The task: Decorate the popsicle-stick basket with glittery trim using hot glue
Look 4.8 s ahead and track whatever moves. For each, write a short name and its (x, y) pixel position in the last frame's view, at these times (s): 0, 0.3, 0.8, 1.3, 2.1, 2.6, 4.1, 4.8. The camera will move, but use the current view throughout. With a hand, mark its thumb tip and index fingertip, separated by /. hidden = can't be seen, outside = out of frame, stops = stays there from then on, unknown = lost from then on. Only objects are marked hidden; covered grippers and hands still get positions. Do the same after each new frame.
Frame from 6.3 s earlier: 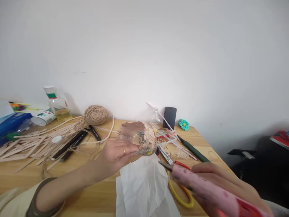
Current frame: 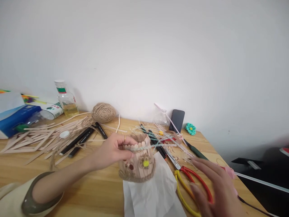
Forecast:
popsicle-stick basket: (138, 159) (134, 165) (132, 164) (133, 165) (132, 173) (135, 175) (139, 170) (143, 160)
glittery silver trim: (144, 148) (140, 155) (137, 153) (138, 155) (135, 165) (135, 169) (139, 164) (142, 146)
left hand: (134, 156)/(138, 154) (130, 162)/(137, 159) (129, 162)/(136, 159) (130, 163)/(133, 162) (125, 175)/(127, 171) (124, 175)/(131, 170) (136, 174)/(143, 162) (131, 154)/(130, 153)
right hand: (190, 183)/(189, 165) (153, 153)/(152, 155) (151, 146)/(151, 151) (152, 149)/(153, 155) (145, 155)/(146, 151) (140, 163)/(145, 163) (143, 156)/(149, 157) (209, 199)/(216, 212)

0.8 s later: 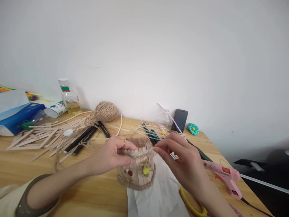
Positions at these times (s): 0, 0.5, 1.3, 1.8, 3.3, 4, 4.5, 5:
popsicle-stick basket: (137, 164) (137, 164) (137, 173) (141, 175) (144, 170) (147, 160) (146, 161) (148, 141)
pink hot glue gun: (224, 174) (224, 174) (224, 174) (224, 174) (224, 174) (224, 174) (241, 190) (264, 213)
glittery silver trim: (142, 153) (143, 155) (140, 165) (140, 170) (144, 164) (146, 145) (147, 144) (159, 142)
left hand: (134, 162)/(140, 159) (135, 163)/(138, 161) (130, 175)/(132, 171) (129, 175)/(136, 169) (141, 174)/(148, 162) (136, 154)/(134, 152) (139, 155)/(134, 152) (147, 158)/(150, 163)
right hand: (156, 146)/(156, 151) (157, 150)/(158, 155) (150, 155)/(151, 151) (145, 163)/(150, 163) (148, 156)/(153, 157) (215, 201)/(222, 214) unknown

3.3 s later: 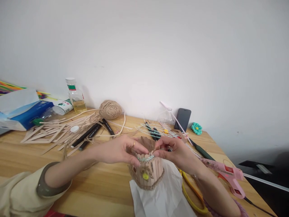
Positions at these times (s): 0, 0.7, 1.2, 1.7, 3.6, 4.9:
popsicle-stick basket: (146, 165) (150, 156) (149, 157) (151, 138) (152, 148) (146, 140)
pink hot glue gun: (228, 173) (228, 173) (243, 188) (264, 209) (212, 202) (235, 168)
glittery silver trim: (147, 159) (149, 142) (149, 141) (162, 139) (162, 156) (148, 137)
left hand: (144, 168)/(151, 158) (139, 150)/(137, 149) (142, 151)/(137, 149) (150, 154)/(152, 159) (149, 164)/(154, 167) (139, 148)/(137, 147)
right hand: (151, 152)/(156, 153) (217, 198)/(224, 211) unknown

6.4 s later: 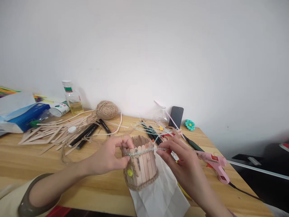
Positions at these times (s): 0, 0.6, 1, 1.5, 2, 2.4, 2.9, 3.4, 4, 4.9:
popsicle-stick basket: (140, 163) (137, 166) (136, 172) (136, 187) (133, 193) (133, 193) (130, 188) (129, 189) (127, 193) (127, 199)
glittery silver trim: (143, 152) (140, 156) (138, 161) (137, 175) (143, 175) (142, 177) (145, 168) (142, 171) (139, 175) (136, 176)
left hand: (130, 158)/(130, 154) (124, 163)/(124, 159) (123, 168)/(122, 162) (118, 178)/(120, 171) (138, 177)/(131, 179) (135, 178)/(128, 182) (148, 175)/(135, 179) (139, 170)/(134, 177) (138, 173)/(135, 179) (135, 168)/(135, 177)
right hand: (158, 149)/(158, 153) (153, 147)/(157, 155) (150, 150)/(156, 158) (150, 173)/(152, 163) (150, 178)/(154, 164) (147, 180)/(153, 166) (143, 176)/(151, 165) (146, 170)/(146, 160) (144, 167)/(148, 165) (142, 169)/(144, 173)

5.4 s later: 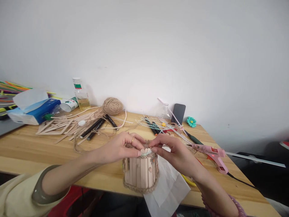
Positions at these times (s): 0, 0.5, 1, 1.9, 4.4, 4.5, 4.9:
popsicle-stick basket: (141, 167) (141, 158) (140, 158) (143, 150) (168, 135) stops
glittery silver trim: (145, 154) (142, 147) (141, 148) (145, 136) (183, 147) stops
left hand: (145, 156)/(148, 158) (139, 155)/(148, 143) (144, 151)/(146, 147) (140, 143)/(143, 134) (166, 145)/(167, 148) stops

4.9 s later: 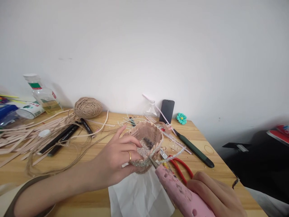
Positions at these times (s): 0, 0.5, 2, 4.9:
popsicle-stick basket: (145, 146) (145, 147) (146, 151) (135, 157)
pink hot glue gun: hidden hidden (205, 207) (202, 161)
glittery silver trim: (163, 161) (155, 161) (152, 181) (142, 150)
left hand: (142, 162)/(141, 164) (142, 164)/(141, 166) (139, 166)/(139, 171) (133, 163)/(126, 160)

